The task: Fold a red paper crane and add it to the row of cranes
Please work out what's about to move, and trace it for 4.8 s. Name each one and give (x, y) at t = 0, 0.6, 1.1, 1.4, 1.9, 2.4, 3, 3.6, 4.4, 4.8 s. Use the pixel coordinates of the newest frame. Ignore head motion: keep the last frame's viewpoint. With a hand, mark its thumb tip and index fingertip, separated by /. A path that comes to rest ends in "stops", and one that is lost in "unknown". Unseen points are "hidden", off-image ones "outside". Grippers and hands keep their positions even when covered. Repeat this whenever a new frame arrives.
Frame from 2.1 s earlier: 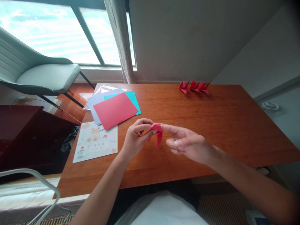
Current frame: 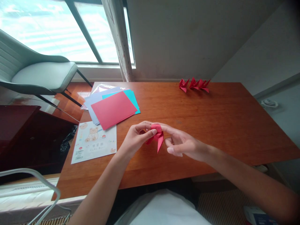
red paper crane: (157, 134) (155, 133) (153, 132) (159, 124) (160, 122) (161, 124) (162, 124) (170, 122) (176, 122) (176, 123)
left hand: (158, 131)/(159, 132) (159, 130)/(157, 130) (146, 120)/(154, 125) (151, 125)/(151, 123) (158, 130)/(156, 129) (157, 131)/(155, 130) (152, 130)/(149, 123) (157, 130)/(157, 125) (157, 131)/(158, 130) (157, 132)/(159, 131)
right hand: (168, 154)/(153, 126) (158, 127)/(159, 131) (159, 121)/(159, 125) (165, 114)/(166, 118) (165, 115)/(165, 118) (166, 115)/(166, 117) (169, 118)/(170, 116) (179, 113)/(178, 108) (185, 121)/(184, 119) (185, 121)/(182, 122)

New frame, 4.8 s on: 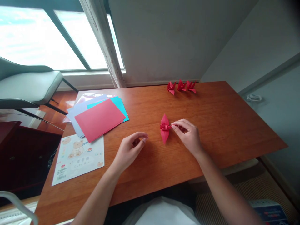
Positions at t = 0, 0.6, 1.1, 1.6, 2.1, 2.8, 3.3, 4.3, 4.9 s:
red paper crane: (165, 128) (168, 128) (184, 116) (205, 84) (199, 86) stops
right hand: (173, 126)/(171, 127) (175, 124)/(173, 123) (192, 110)/(190, 109) (213, 79)/(212, 78) (206, 81)/(205, 80) (204, 82)/(204, 81) (204, 83)/(204, 82) (203, 83)/(203, 84) unknown

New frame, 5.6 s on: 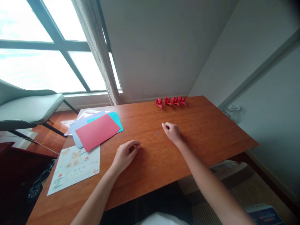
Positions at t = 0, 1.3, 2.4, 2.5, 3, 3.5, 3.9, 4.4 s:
red paper sheet: (97, 131) (98, 132) (116, 126) (121, 127) (143, 141) (139, 143) (141, 151) (139, 144)
left hand: (137, 147)/(141, 146) (103, 145)/(109, 143) (110, 136)/(112, 137) (115, 136)/(116, 137) (127, 145)/(130, 145) (124, 146)/(128, 146) (126, 160)/(137, 150) (143, 170)/(148, 153)
right hand: (163, 125)/(167, 131) (162, 129)/(166, 135) (162, 129)/(166, 135) (162, 129)/(166, 135) (162, 135)/(156, 129) (160, 152)/(148, 148) (154, 157)/(149, 156) (150, 145)/(145, 143)

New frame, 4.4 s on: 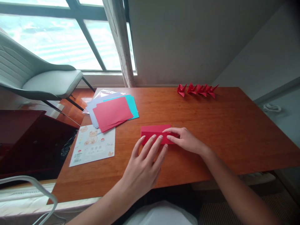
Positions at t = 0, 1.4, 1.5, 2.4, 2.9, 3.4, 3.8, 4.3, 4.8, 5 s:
left hand: (159, 162)/(167, 146) (166, 154)/(164, 135) stops
right hand: (168, 137)/(162, 133) (168, 146)/(164, 135) stops

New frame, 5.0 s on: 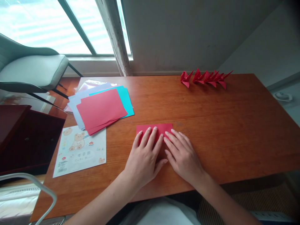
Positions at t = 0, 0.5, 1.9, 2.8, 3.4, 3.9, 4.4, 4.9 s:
left hand: (166, 158)/(164, 136) (161, 151)/(162, 136) (154, 143)/(161, 136) (164, 165)/(157, 143) (169, 170)/(160, 144) (145, 164)/(142, 144) (155, 162)/(152, 143) (154, 165)/(151, 144)
right hand: (168, 150)/(163, 139) (167, 152)/(160, 142) (175, 155)/(164, 144) (165, 155)/(158, 144) (177, 152)/(170, 141) (173, 156)/(163, 143) (160, 156)/(154, 143) (181, 149)/(176, 139)

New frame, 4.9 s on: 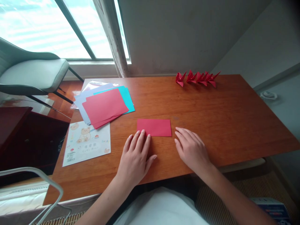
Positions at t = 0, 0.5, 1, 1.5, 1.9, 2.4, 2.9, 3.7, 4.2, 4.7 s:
red paper sheet: (154, 128) (155, 128) (157, 130) (121, 149) (125, 146) (141, 149) (158, 141) (157, 144) (157, 145) (159, 152)
left hand: (154, 154)/(151, 136) (153, 156)/(151, 137) (141, 149)/(141, 133) (141, 152)/(138, 135) (131, 153)/(130, 139) (136, 144)/(136, 146) (143, 140)/(141, 143) (150, 152)/(157, 147) (148, 150)/(157, 147) (143, 154)/(155, 150)
right hand: (177, 139)/(173, 131) (166, 127)/(167, 126) (161, 146)/(159, 144) (142, 166)/(136, 152) (151, 160)/(145, 148) (161, 152)/(156, 139) (174, 136)/(178, 124) (167, 161)/(158, 149) (166, 172)/(158, 153) (174, 165)/(166, 164)

